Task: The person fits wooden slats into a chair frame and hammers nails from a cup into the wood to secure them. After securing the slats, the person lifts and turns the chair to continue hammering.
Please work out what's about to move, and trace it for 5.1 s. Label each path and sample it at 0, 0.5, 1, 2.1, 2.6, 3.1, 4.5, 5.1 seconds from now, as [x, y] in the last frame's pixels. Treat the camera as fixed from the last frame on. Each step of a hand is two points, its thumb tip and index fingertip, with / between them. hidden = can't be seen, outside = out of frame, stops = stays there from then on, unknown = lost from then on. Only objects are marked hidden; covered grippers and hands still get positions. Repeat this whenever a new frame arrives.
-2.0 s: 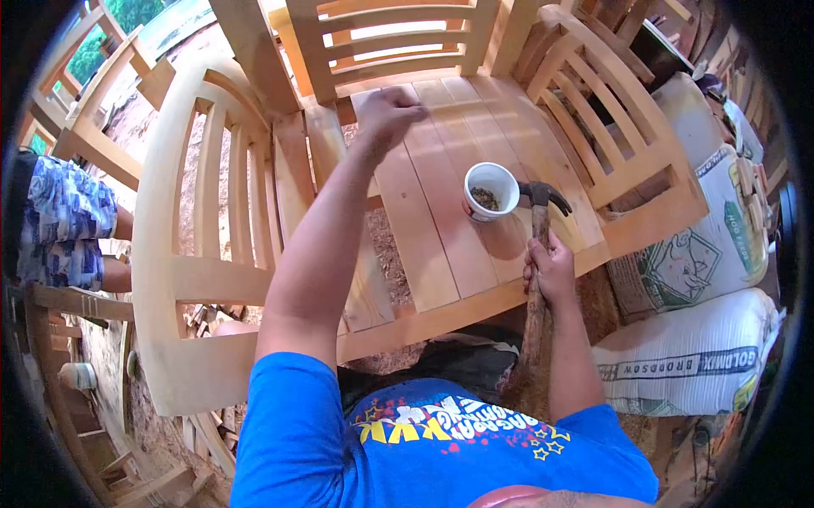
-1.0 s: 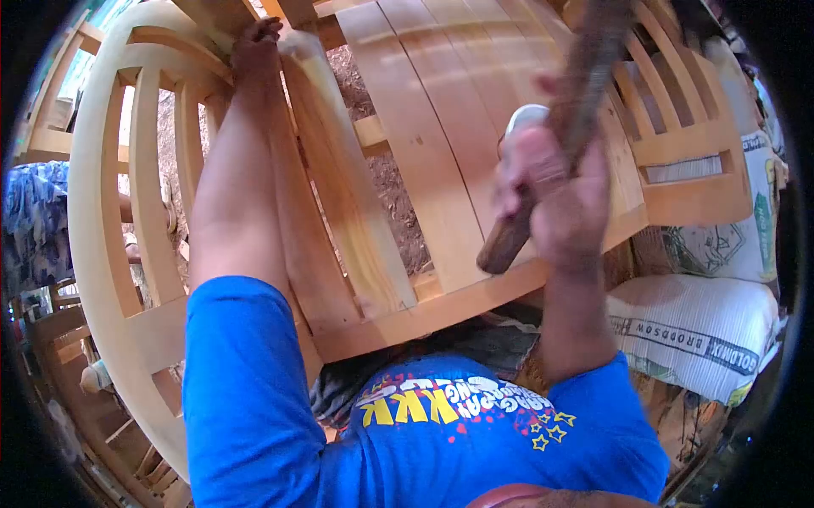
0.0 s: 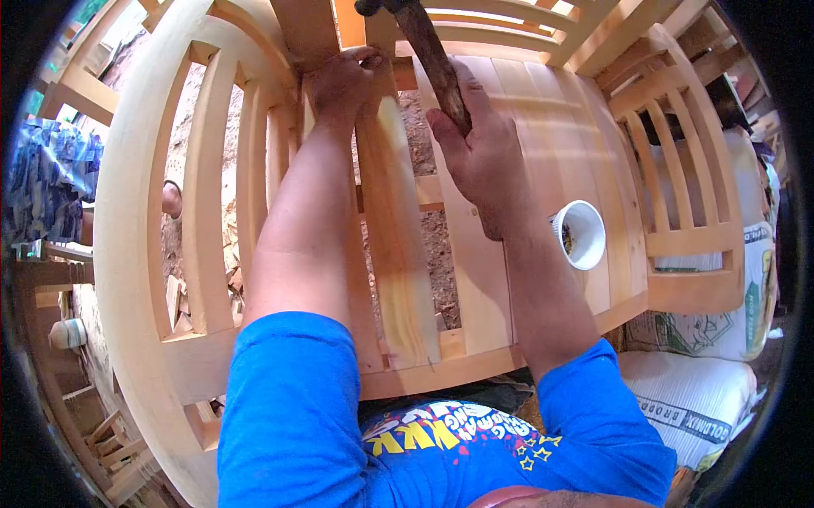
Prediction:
claw hammer with wooden handle: [448, 95] [437, 85] [471, 153] [452, 166] [450, 163] [454, 159] [438, 98] [458, 91]
right hand: [432, 112]/[452, 63] [432, 105]/[442, 60] [456, 159]/[461, 135] [445, 161]/[441, 152] [443, 158]/[442, 153] [444, 160]/[444, 151] [430, 95]/[448, 50] [430, 100]/[468, 18]

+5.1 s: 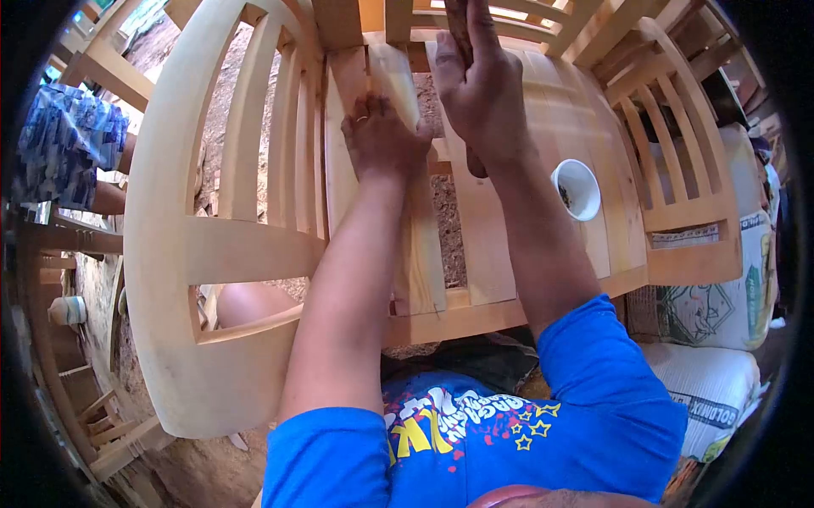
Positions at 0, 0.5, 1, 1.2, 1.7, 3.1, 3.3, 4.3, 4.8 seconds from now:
claw hammer with wooden handle: [462, 44] [436, 52] [513, 173] [529, 277] [495, 340] [492, 344] [497, 341] [618, 395] [637, 452]
left hand: [424, 123]/[378, 96] [420, 123]/[375, 96] [423, 123]/[379, 97] [417, 122]/[380, 90] [419, 153]/[399, 110] [413, 171]/[398, 130] [421, 169]/[405, 127] [425, 178]/[404, 136] [426, 180]/[402, 137]
right hand: [440, 49]/outside [423, 66]/[440, 25] [492, 198]/[494, 182] [517, 287]/[512, 286] [484, 359]/[485, 352] [480, 371]/[482, 360] [482, 369]/[487, 358] [551, 423]/[557, 388] [548, 437]/[557, 407]

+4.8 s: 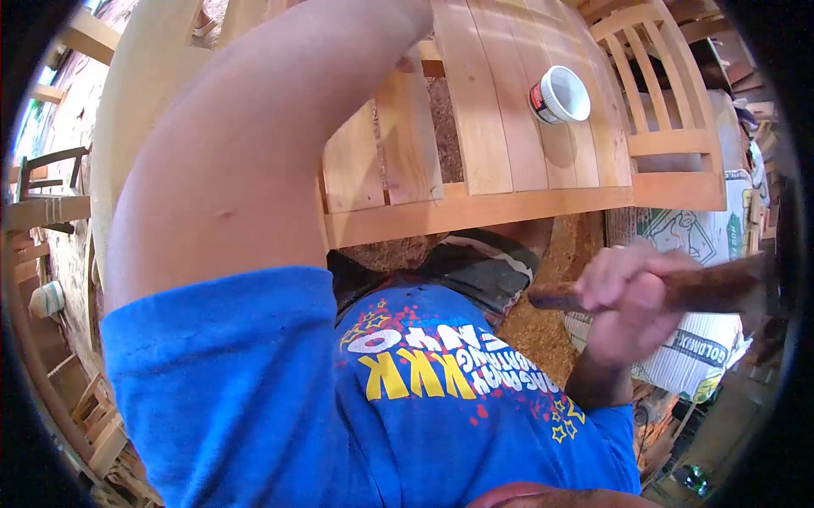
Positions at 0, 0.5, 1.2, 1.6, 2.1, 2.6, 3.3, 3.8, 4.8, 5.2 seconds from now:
claw hammer with wooden handle: [700, 290] [637, 274] [591, 216] [541, 220] [517, 238] [605, 206] [586, 169] stops
light wooden seat slat: [473, 83] [473, 83] [473, 83] [473, 83] [473, 83] [473, 83] [473, 63] [476, 62] [467, 50] [474, 53]
left hand: [422, 71]/[396, 35] [421, 73]/[394, 38] [419, 72]/[392, 38] [419, 74]/[392, 38] [408, 71]/[382, 37] [391, 68]/[380, 35] [500, 115]/[457, 87] [511, 124]/[465, 77] [513, 113]/[438, 62] [502, 114]/[434, 62]
right hand: [605, 284]/[606, 251] [541, 258]/[552, 245] [528, 254]/[532, 254] [520, 248]/[530, 241] [503, 260]/[519, 244] [586, 215]/[585, 217] [583, 163]/[580, 169] [579, 173]/[595, 168] [476, 173]/[519, 121] [469, 190]/[520, 119]

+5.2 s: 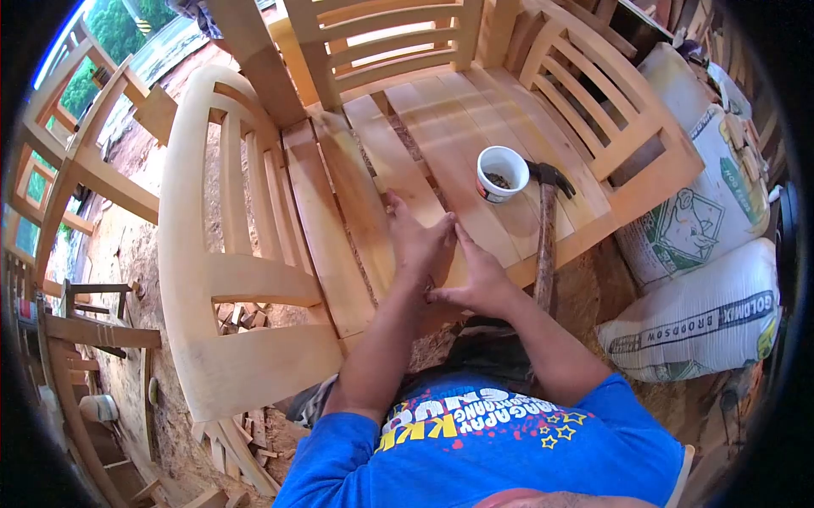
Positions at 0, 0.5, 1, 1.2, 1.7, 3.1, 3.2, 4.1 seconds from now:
white plastic cup of nails: [501, 174] [501, 174] [501, 174] [501, 174] [501, 174] [507, 180] [508, 180] [335, 145]
light wooden seat slat: [402, 182] [407, 180] [405, 176] [406, 180] [426, 227] [426, 190] stops
left hand: [451, 216]/[386, 194] [441, 219]/[408, 188] [428, 199]/[387, 180] [430, 198]/[387, 176] [432, 199]/[386, 177] [494, 169]/[492, 165] [495, 170]/[493, 166] [308, 138]/[293, 137]
right hand: [435, 293]/[461, 217] [433, 298]/[460, 233] [430, 299]/[461, 239] [430, 298]/[459, 239] [437, 302]/[456, 249] [545, 222]/[556, 217] [548, 220]/[556, 219] [562, 333]/[549, 308]

